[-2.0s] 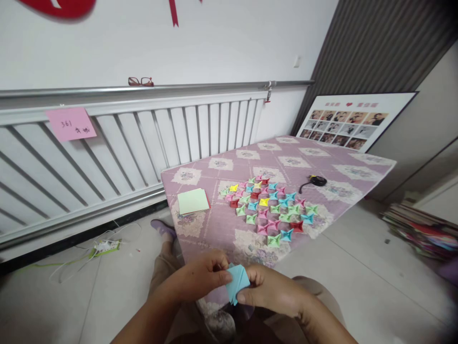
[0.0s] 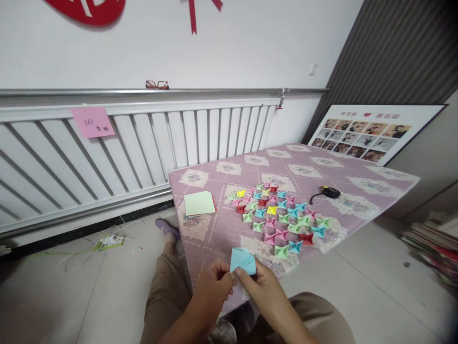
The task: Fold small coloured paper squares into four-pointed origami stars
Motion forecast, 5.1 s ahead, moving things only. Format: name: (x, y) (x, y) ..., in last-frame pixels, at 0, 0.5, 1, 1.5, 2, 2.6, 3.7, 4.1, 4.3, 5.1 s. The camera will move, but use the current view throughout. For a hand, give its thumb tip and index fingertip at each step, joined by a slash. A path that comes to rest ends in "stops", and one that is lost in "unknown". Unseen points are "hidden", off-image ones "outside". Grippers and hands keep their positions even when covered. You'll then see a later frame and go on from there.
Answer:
light blue folded origami paper: (243, 262) (237, 267) (230, 275) (232, 281) (236, 281) (238, 281) (227, 276) (227, 277) (227, 277) (221, 273)
left hand: (238, 272)/(231, 279) (227, 274)/(227, 256) (227, 276)/(222, 279) (225, 277)/(226, 255) (236, 281)/(237, 278) (235, 293)/(237, 302) (217, 279)/(226, 273) (222, 289)/(229, 276) (227, 300)/(231, 280) (228, 299)/(233, 288)
right hand: (235, 265)/(238, 276) (232, 277)/(226, 274) (237, 276)/(237, 288) (236, 270)/(241, 274) (240, 264)/(244, 278) (241, 261)/(245, 277) (228, 259)/(228, 265) (228, 259)/(229, 262) (227, 260)/(230, 263) (219, 260)/(219, 241)

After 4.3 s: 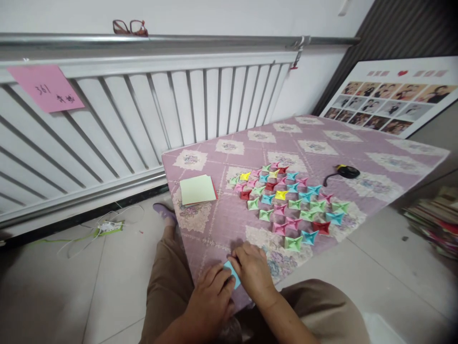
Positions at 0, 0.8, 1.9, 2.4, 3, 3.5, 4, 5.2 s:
left hand: (232, 301)/(236, 279) (234, 302)/(239, 287) (240, 325)/(240, 286) (223, 269)/(229, 261) (224, 268)/(225, 267) (224, 271)/(222, 275) (223, 277)/(220, 279) (218, 286)/(225, 272)
right hand: (232, 255)/(235, 258) (222, 254)/(221, 233) (240, 269)/(237, 261) (241, 268)/(240, 270) (241, 269)/(241, 272) (239, 273)/(242, 281) (240, 278)/(241, 283) (236, 292)/(229, 279)

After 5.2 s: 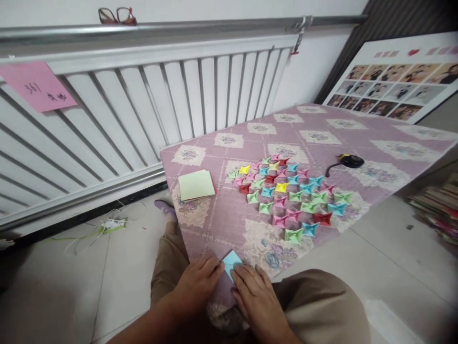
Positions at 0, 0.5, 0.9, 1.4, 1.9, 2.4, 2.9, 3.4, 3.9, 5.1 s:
left hand: (218, 280)/(225, 266) (222, 267)/(225, 268) (223, 261)/(222, 264) (225, 259)/(225, 263) (224, 264)/(223, 269) (223, 268)/(220, 272) (223, 274)/(226, 270) (223, 276)/(229, 269) (218, 277)/(225, 267) (219, 278)/(226, 266)
right hand: (236, 285)/(229, 272) (239, 283)/(230, 267) (239, 264)/(239, 269) (242, 262)/(241, 266) (241, 264)/(243, 273) (241, 267)/(242, 274) (245, 272)/(238, 267) (236, 285)/(229, 270) (224, 296)/(227, 270) (238, 300)/(233, 277)

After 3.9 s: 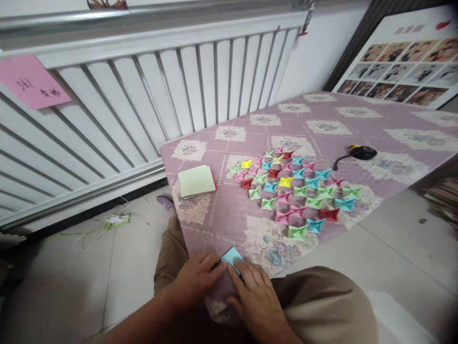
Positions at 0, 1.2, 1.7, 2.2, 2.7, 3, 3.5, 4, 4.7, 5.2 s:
left hand: (218, 274)/(226, 264) (220, 275)/(227, 263) (216, 274)/(226, 263) (226, 260)/(223, 260) (226, 263)/(226, 259) (228, 263)/(229, 260) (230, 254)/(228, 258) (228, 265)/(229, 269) (225, 265)/(224, 271) (224, 261)/(223, 266)
right hand: (224, 293)/(227, 267) (239, 297)/(234, 274) (246, 293)/(240, 271) (245, 260)/(241, 255) (245, 261)/(243, 259) (243, 261)/(239, 262) (243, 253)/(240, 256) (242, 266)/(240, 268) (246, 266)/(245, 268) (245, 260)/(247, 266)

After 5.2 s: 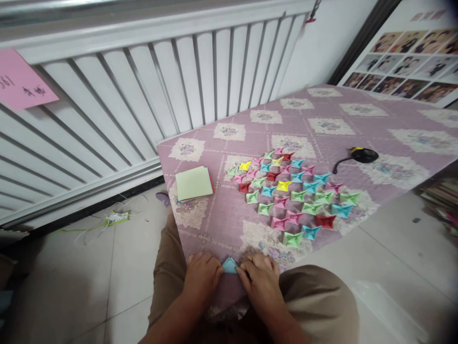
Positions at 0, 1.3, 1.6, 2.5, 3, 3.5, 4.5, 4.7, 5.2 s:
left hand: (219, 267)/(218, 272) (220, 264)/(218, 267) (223, 267)/(230, 266) (224, 266)/(231, 266) (222, 267)/(230, 266) (222, 267)/(231, 266) (216, 270)/(227, 265) (213, 275)/(225, 263) (220, 264)/(228, 263)
right hand: (239, 266)/(241, 272) (239, 266)/(240, 271) (240, 267)/(239, 269) (230, 292)/(229, 273) (245, 296)/(234, 277) (244, 296)/(235, 276) (235, 273)/(232, 266) (234, 270)/(233, 267) (236, 268)/(233, 269)

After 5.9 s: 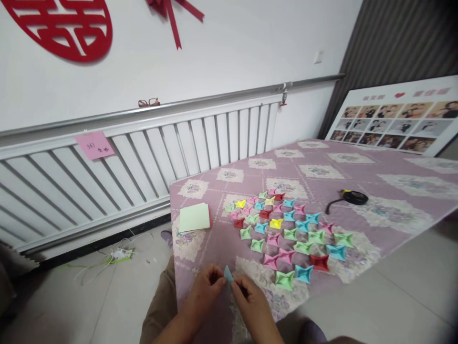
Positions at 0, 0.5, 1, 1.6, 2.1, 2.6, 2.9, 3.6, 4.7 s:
light blue folded origami paper: (228, 274) (234, 278) (237, 280) (234, 293) (231, 294) (232, 294) (234, 298) (234, 288) (226, 284)
left hand: (224, 279)/(222, 279) (234, 280)/(232, 279) (231, 283)/(231, 282) (235, 282)/(227, 283) (231, 283)/(225, 283) (234, 283)/(227, 284) (237, 287)/(230, 286) (238, 293)/(230, 274) (227, 290)/(224, 268)
right hand: (230, 281)/(231, 291) (236, 286)/(232, 292) (237, 286)/(236, 294) (237, 287)/(232, 297) (234, 289)/(230, 295) (239, 286)/(233, 281) (238, 286)/(232, 283) (240, 286)/(243, 296) (241, 287)/(240, 296)

